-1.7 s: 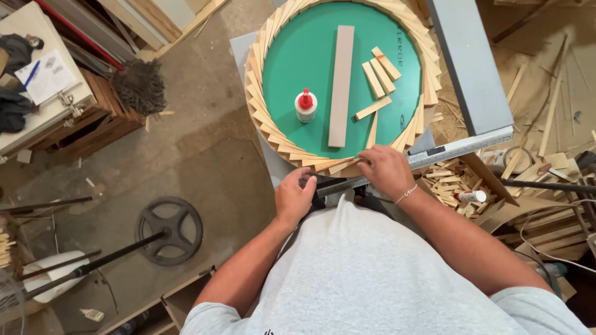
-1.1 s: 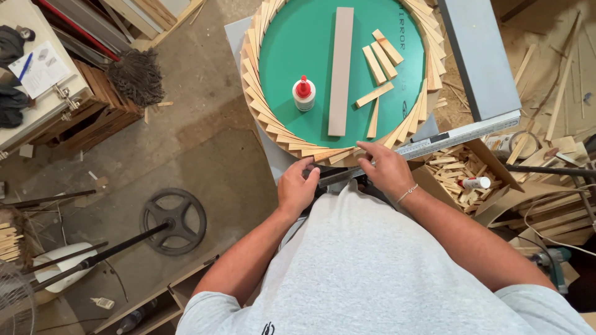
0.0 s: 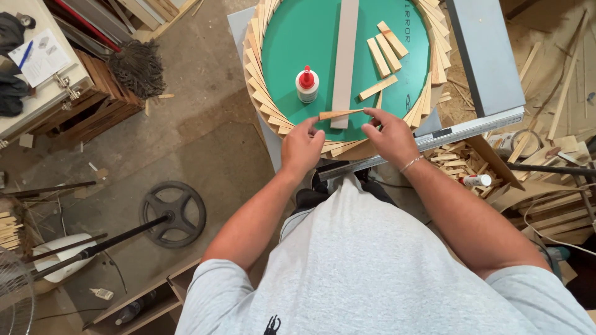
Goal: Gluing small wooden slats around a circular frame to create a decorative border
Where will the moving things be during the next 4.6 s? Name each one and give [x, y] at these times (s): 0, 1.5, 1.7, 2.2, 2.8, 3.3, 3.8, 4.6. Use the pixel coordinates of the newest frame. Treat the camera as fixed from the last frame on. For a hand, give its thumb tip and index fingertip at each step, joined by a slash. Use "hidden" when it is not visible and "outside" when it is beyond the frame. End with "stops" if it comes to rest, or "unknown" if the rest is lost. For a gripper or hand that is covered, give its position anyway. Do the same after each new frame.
reddish wooden wedge slat: [337, 114] [336, 112] [336, 112] [336, 112] [338, 112] [337, 112] [320, 155] [326, 151]
pale wooden wedge slat: [334, 146] [335, 143] [336, 141] [357, 151] [391, 120] [400, 127] [382, 139] [343, 166]
left hand: [323, 133]/[321, 120] [324, 153]/[320, 147] [325, 149]/[324, 139] [348, 161]/[347, 150] [326, 121]/[324, 102] [323, 119]/[322, 108] [308, 165]/[306, 157] [312, 160]/[308, 156]
right hand: [364, 127]/[364, 111] [359, 146]/[355, 142] [363, 144]/[359, 136] [372, 148]/[367, 145] [396, 132]/[396, 125] [405, 135]/[395, 133] [391, 148]/[387, 142] [357, 166]/[354, 162]

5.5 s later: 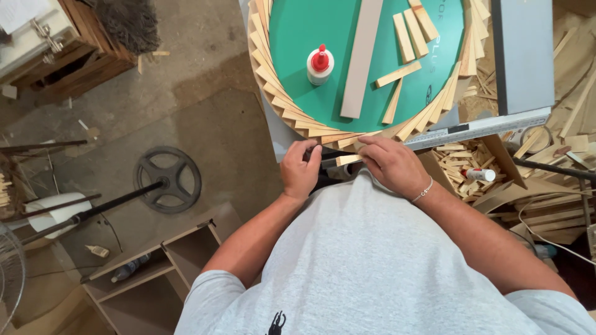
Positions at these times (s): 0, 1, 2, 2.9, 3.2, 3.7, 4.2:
pale wooden wedge slat: [349, 160] [418, 159] [404, 143] [347, 158] [337, 162] [333, 165] [332, 166]
long gray-beige board: [361, 47] [376, 34] [395, 28] stops
left hand: [319, 148]/[317, 144] [380, 36]/[381, 14] [361, 92]/[366, 92] [313, 151]/[316, 147] [313, 149]/[312, 147] [316, 147]/[312, 146] [318, 147]/[313, 145]
right hand: [365, 159]/[363, 154] [431, 168]/[427, 162] [416, 151]/[416, 145] [361, 156]/[359, 151] [350, 157]/[349, 155] [350, 163]/[350, 159] [349, 163]/[351, 161]

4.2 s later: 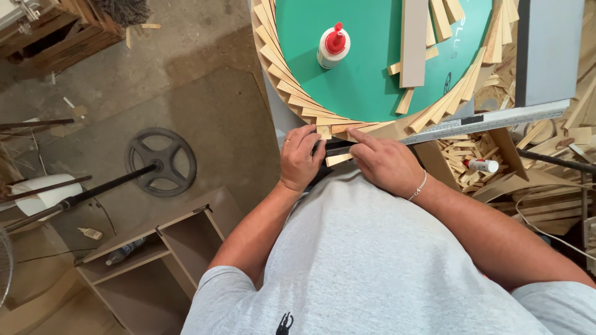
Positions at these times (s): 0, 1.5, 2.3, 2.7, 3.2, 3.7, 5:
pale wooden wedge slat: [340, 159] [341, 156] [340, 152] [354, 152] [372, 137] [354, 136] [360, 144]
left hand: [324, 138]/[319, 137] [325, 138]/[321, 133] [327, 140]/[319, 133] [337, 131]/[334, 123] [332, 125]/[329, 117] [335, 125]/[331, 119] [341, 125]/[339, 121]
right hand: [357, 157]/[360, 154] [357, 156]/[360, 150] [355, 156]/[363, 152] [370, 153]/[371, 148] [387, 138]/[389, 133] [368, 138]/[369, 132] [374, 146]/[375, 140]

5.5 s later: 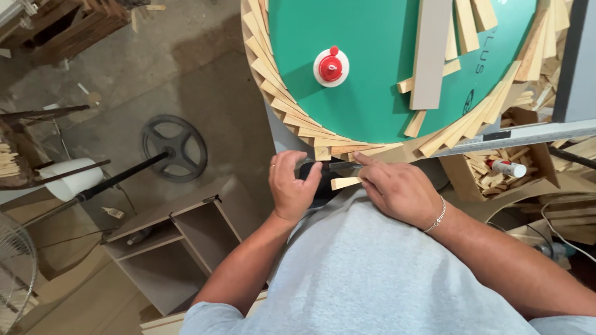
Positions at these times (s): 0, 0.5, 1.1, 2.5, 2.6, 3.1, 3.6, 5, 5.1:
pale wooden wedge slat: [346, 182] [345, 181] [352, 175] [365, 180] [362, 180] [363, 185] [362, 186] [356, 185] [356, 185]
small square wooden block: [322, 153] [322, 153] hidden [322, 154] [322, 154] [318, 153] [331, 166] [339, 159] [339, 158]
left hand: [317, 163]/[304, 157] [339, 161]/[334, 154] [339, 153]/[338, 158] [316, 165]/[306, 163] [312, 160]/[300, 160] [315, 155]/[315, 156] [330, 167]/[330, 170] [334, 161]/[328, 160] [335, 161]/[327, 160]
right hand: [361, 182]/[362, 176] [361, 182]/[360, 175] [369, 178]/[369, 171] [378, 185]/[380, 177] [376, 185]/[378, 176] [376, 190]/[377, 184] [376, 191]/[376, 185] [368, 190]/[370, 182] [368, 190]/[369, 182]

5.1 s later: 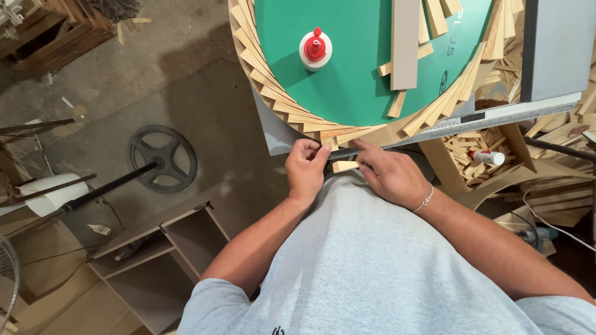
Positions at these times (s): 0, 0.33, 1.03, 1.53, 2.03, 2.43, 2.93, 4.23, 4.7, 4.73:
pale wooden wedge slat: [347, 166] [346, 165] [355, 166] [359, 160] [413, 143] [388, 160] [385, 171] [379, 153] stops
small square wooden block: [330, 143] [329, 143] [328, 143] [328, 142] [333, 144] [329, 143] [347, 149] stops
left hand: [326, 147]/[318, 146] [326, 147]/[319, 140] [336, 145]/[319, 152] [336, 143]/[318, 152] [333, 144]/[328, 153] [328, 148]/[327, 151] [346, 155]/[346, 157] stops
right hand: [359, 170]/[360, 162] [360, 169]/[360, 161] [363, 167]/[365, 160] [365, 167]/[367, 160] [399, 141]/[394, 140] [397, 143]/[395, 139] [391, 136]/[389, 133] [374, 158]/[368, 144] [375, 155]/[372, 140] [375, 155]/[371, 140]

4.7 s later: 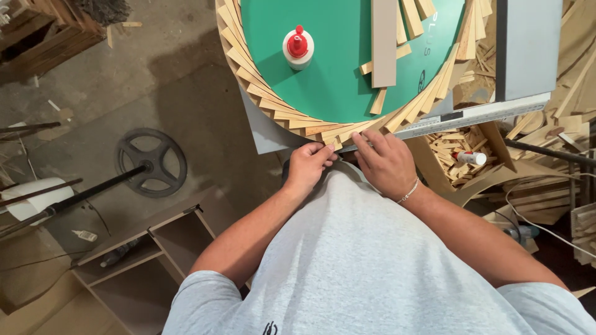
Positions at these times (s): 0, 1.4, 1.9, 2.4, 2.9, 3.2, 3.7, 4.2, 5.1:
round green frame with wooden slat border: [353, 25] [353, 25] [365, 17] [358, 17] [354, 19] [359, 22] [357, 24] [356, 27] [338, 12]
pale wooden wedge slat: [353, 133] [370, 172] [453, 253] [453, 253] [453, 253] [453, 253] hidden hidden hidden
small square wooden block: [332, 142] [319, 153] [234, 114] [240, 106] [209, 64] [217, 65] [211, 48] [222, 79] [264, 131]
left hand: [333, 147]/[333, 152] [318, 158]/[318, 161] [234, 119]/[231, 115] [238, 110]/[240, 109] [209, 69]/[211, 69] [220, 68]/[223, 69] [214, 53]/[219, 53] [220, 85]/[226, 77] [265, 138]/[265, 141]
right hand: [358, 149]/[354, 134] [362, 151]/[357, 136] [464, 58]/[492, 49] outside outside/[493, 1] outside/[497, 7] outside/[482, 26] outside/[473, 14] [365, 125]/[361, 115]

